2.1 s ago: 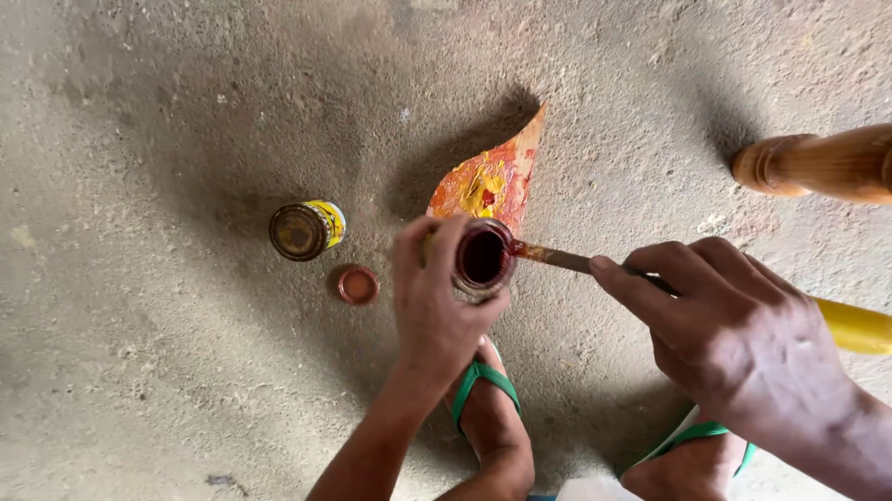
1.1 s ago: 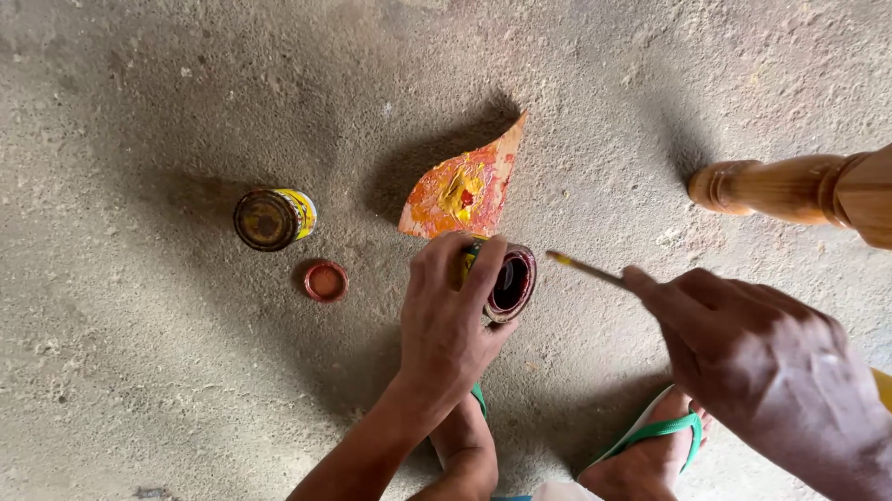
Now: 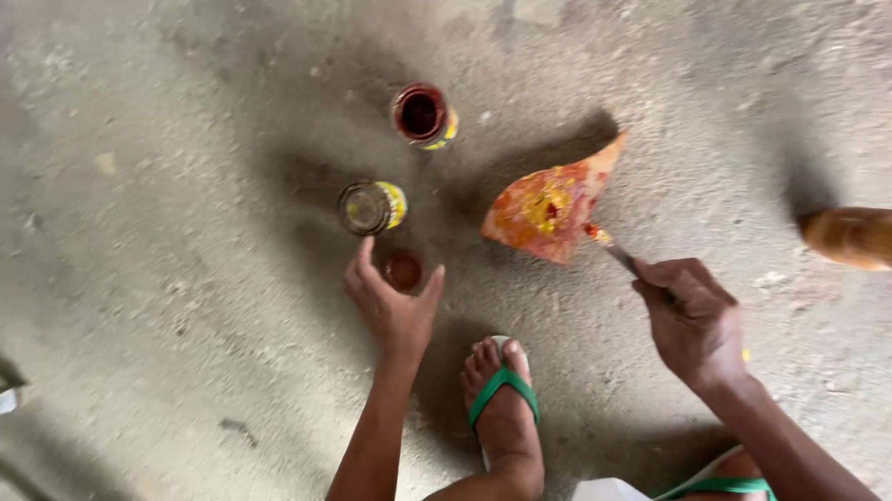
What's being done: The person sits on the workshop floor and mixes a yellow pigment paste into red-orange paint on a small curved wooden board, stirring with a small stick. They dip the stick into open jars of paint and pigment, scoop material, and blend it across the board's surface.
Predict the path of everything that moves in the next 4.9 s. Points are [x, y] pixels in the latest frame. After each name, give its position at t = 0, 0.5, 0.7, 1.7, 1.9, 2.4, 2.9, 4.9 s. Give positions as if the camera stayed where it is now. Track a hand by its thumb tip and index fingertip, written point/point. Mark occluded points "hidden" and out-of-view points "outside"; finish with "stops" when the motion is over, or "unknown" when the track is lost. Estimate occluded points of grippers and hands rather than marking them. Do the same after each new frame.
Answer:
round metal lid with red underside: [403, 269] [408, 278] [416, 261] hidden hidden [453, 98] stops
curved wooden mixing board: [551, 206] [551, 206] [551, 206] [551, 206] [551, 206] [551, 206] [567, 219] [666, 272]
yellow-handled mixing tool: [658, 285] [657, 294] [660, 289] [667, 290] [667, 281] [673, 272] [700, 259] outside
left hand: [439, 267]/[372, 234] [429, 284]/[388, 260] [439, 278]/[389, 222] [444, 34]/outside [477, 75]/[426, 7] [588, 271]/[496, 183] [581, 276]/[512, 208] [883, 267]/outside
right hand: [637, 286]/[638, 274] [645, 292]/[648, 280] [645, 293]/[647, 277] [647, 291]/[650, 279] [648, 281]/[644, 260] [642, 259]/[616, 228] [654, 258]/[613, 225] [821, 373]/[802, 328]

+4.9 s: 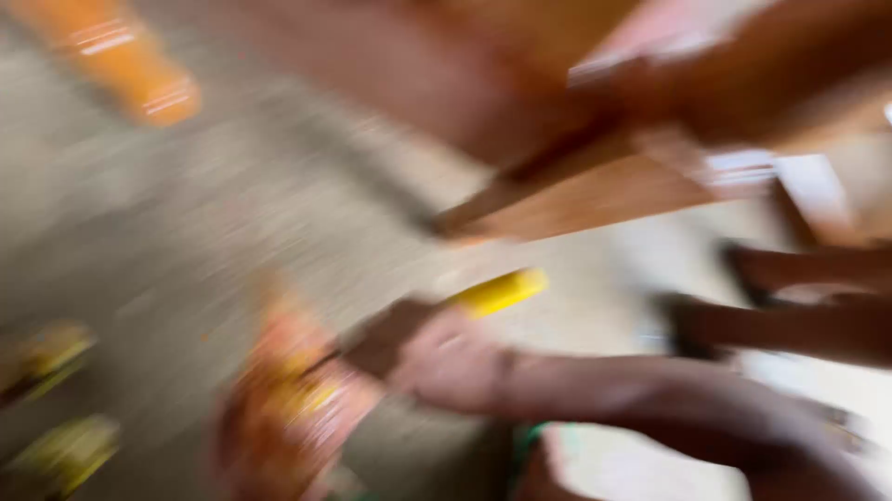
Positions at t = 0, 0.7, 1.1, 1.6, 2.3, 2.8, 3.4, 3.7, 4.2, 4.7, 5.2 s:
curved wooden mixing board: [293, 390] [207, 432] [201, 435] [196, 446] [204, 446] [232, 439] [223, 447] [221, 449] [224, 457] [201, 453] [212, 448]
yellow-handled mixing tool: [425, 323] [402, 356] [385, 325] [385, 346] [386, 399] [380, 361] [387, 376] [385, 377] [395, 374] [389, 393] [372, 383]
left hand: [394, 294]/[450, 274] [172, 434]/[228, 375] [183, 434]/[241, 374] [172, 446]/[227, 386] [155, 470]/[219, 393] [181, 466]/[240, 395] [173, 470]/[235, 398] [180, 469]/[234, 399] [187, 469]/[260, 397] [163, 486]/[231, 402] [166, 485]/[222, 411]
right hand: [382, 392]/[355, 374] [368, 397]/[316, 383] [361, 382]/[296, 388] [366, 402]/[299, 391] [344, 423]/[311, 410] [350, 409]/[291, 397] [370, 419]/[297, 408] [372, 409]/[304, 404] [382, 413]/[313, 390] [364, 419]/[309, 402] [345, 409]/[299, 397]

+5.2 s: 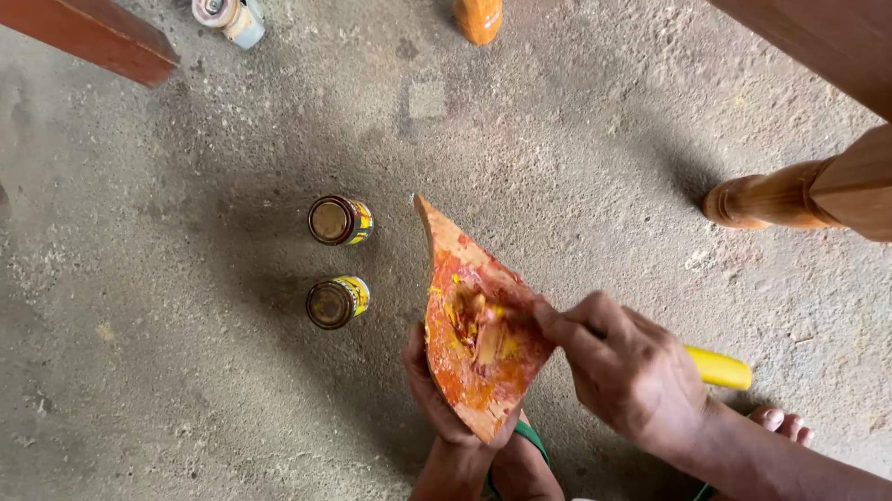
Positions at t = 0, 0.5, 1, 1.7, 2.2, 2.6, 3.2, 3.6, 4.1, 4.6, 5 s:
curved wooden mixing board: [481, 327] [495, 337] [488, 329] [491, 342] [499, 343] [498, 347] [499, 346] [504, 349] [485, 335] [492, 338] [491, 340]
yellow-handled mixing tool: [620, 341] [641, 348] [670, 345] [657, 343] [654, 339] [651, 340] [671, 328] [649, 325] [691, 376] [698, 339] [697, 361]
left hand: [413, 336]/[464, 300] [427, 337]/[479, 303] [439, 347]/[476, 321] [425, 341]/[476, 313] [428, 340]/[482, 306] [432, 342]/[477, 312] [432, 338]/[485, 306] [432, 349]/[477, 321] [447, 354]/[478, 315] [445, 349]/[487, 322] [439, 349]/[482, 320]
right hand: [577, 352]/[546, 320] [593, 364]/[554, 328] [608, 369]/[560, 328] [623, 396]/[565, 341] [622, 389]/[556, 345] [623, 394]/[560, 346] [625, 391]/[563, 340] [630, 366]/[574, 309] [618, 424]/[572, 344] [614, 383]/[573, 313] [615, 415]/[574, 343]

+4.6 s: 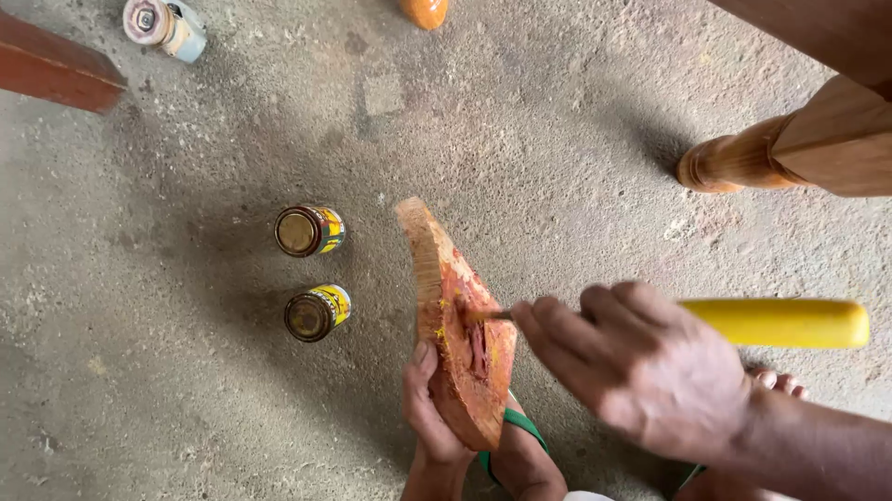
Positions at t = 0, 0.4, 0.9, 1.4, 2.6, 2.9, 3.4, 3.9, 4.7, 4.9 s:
yellow-handled mixing tool: [655, 320] [655, 344] [654, 305] [610, 345] [591, 332] [586, 335] [577, 348] [586, 361] [618, 328] [631, 364]
left hand: [416, 349]/[459, 315] [410, 349]/[454, 314] [432, 368]/[418, 320] [385, 339]/[437, 298] [409, 385]/[394, 335] [386, 351]/[438, 303] [400, 339]/[455, 299] [410, 338]/[468, 300] [425, 364]/[454, 347] [402, 363]/[433, 317]
right hand: [576, 373]/[526, 306] [578, 406]/[529, 337] [586, 362]/[527, 308] [576, 373]/[530, 317] [568, 381]/[513, 336] [572, 383]/[506, 342] [553, 350]/[546, 341] [554, 348]/[574, 368] [579, 365]/[520, 312] [581, 392]/[521, 336]

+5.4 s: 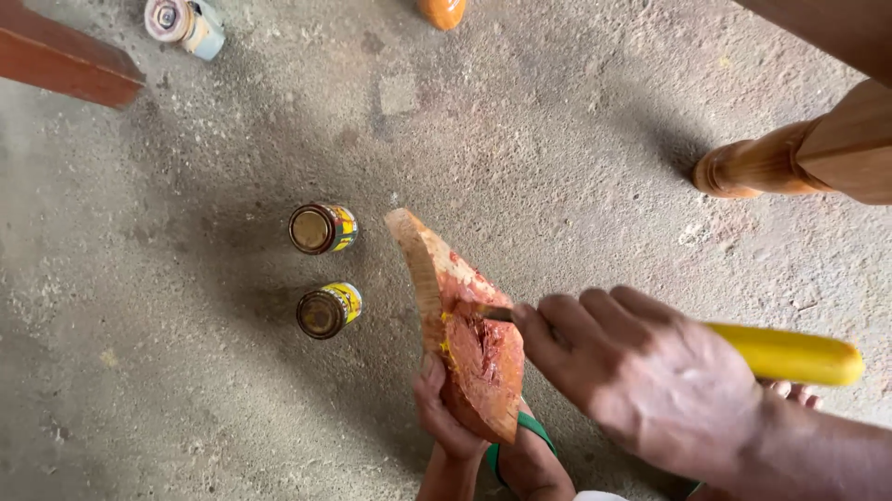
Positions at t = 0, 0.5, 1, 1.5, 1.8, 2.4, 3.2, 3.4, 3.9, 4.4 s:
curved wooden mixing board: [471, 330] [467, 329] [468, 332] [461, 334] [458, 330] [449, 325] [438, 331] [449, 330] stops
yellow-handled mixing tool: [648, 335] [671, 362] [682, 339] [671, 345] [662, 336] [624, 342] [602, 380] [591, 358] [587, 357] [592, 381]
left hand: [423, 358]/[457, 330] [413, 358]/[455, 325] [406, 362]/[441, 335] [406, 364]/[438, 338] [404, 365]/[436, 326] [398, 365]/[412, 321] [372, 362]/[412, 310] [377, 355]/[421, 305] [384, 335]/[439, 293] [386, 344]/[434, 301]
right hand: [607, 417]/[545, 339] [590, 380]/[542, 316] [590, 385]/[545, 323] [597, 391]/[550, 319] [596, 394]/[548, 327] [576, 383]/[525, 330] [557, 410]/[516, 362] [569, 395]/[517, 341] [553, 400]/[512, 344] [567, 402]/[519, 343]

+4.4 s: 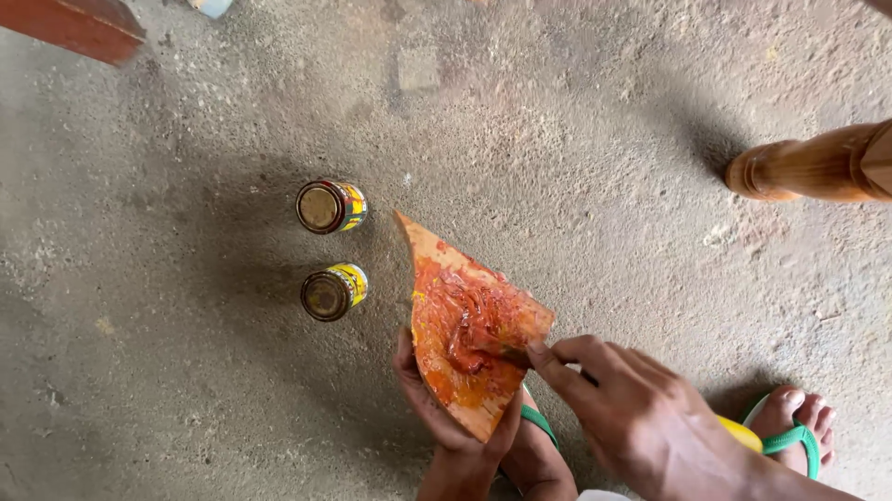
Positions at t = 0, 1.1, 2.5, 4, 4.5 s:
curved wooden mixing board: [471, 328] [474, 330] [476, 301] [437, 273] [437, 273]
yellow-handled mixing tool: [620, 392] [645, 369] [643, 366] [590, 328] [471, 296]
left hand: [402, 342]/[453, 300] [402, 346]/[449, 298] [406, 315]/[464, 265] [365, 300]/[312, 277] [369, 314]/[341, 294]
right hand: [592, 413]/[544, 349] [615, 395]/[555, 330] [616, 374]/[553, 321] [552, 316]/[541, 295] [428, 301]/[417, 290]

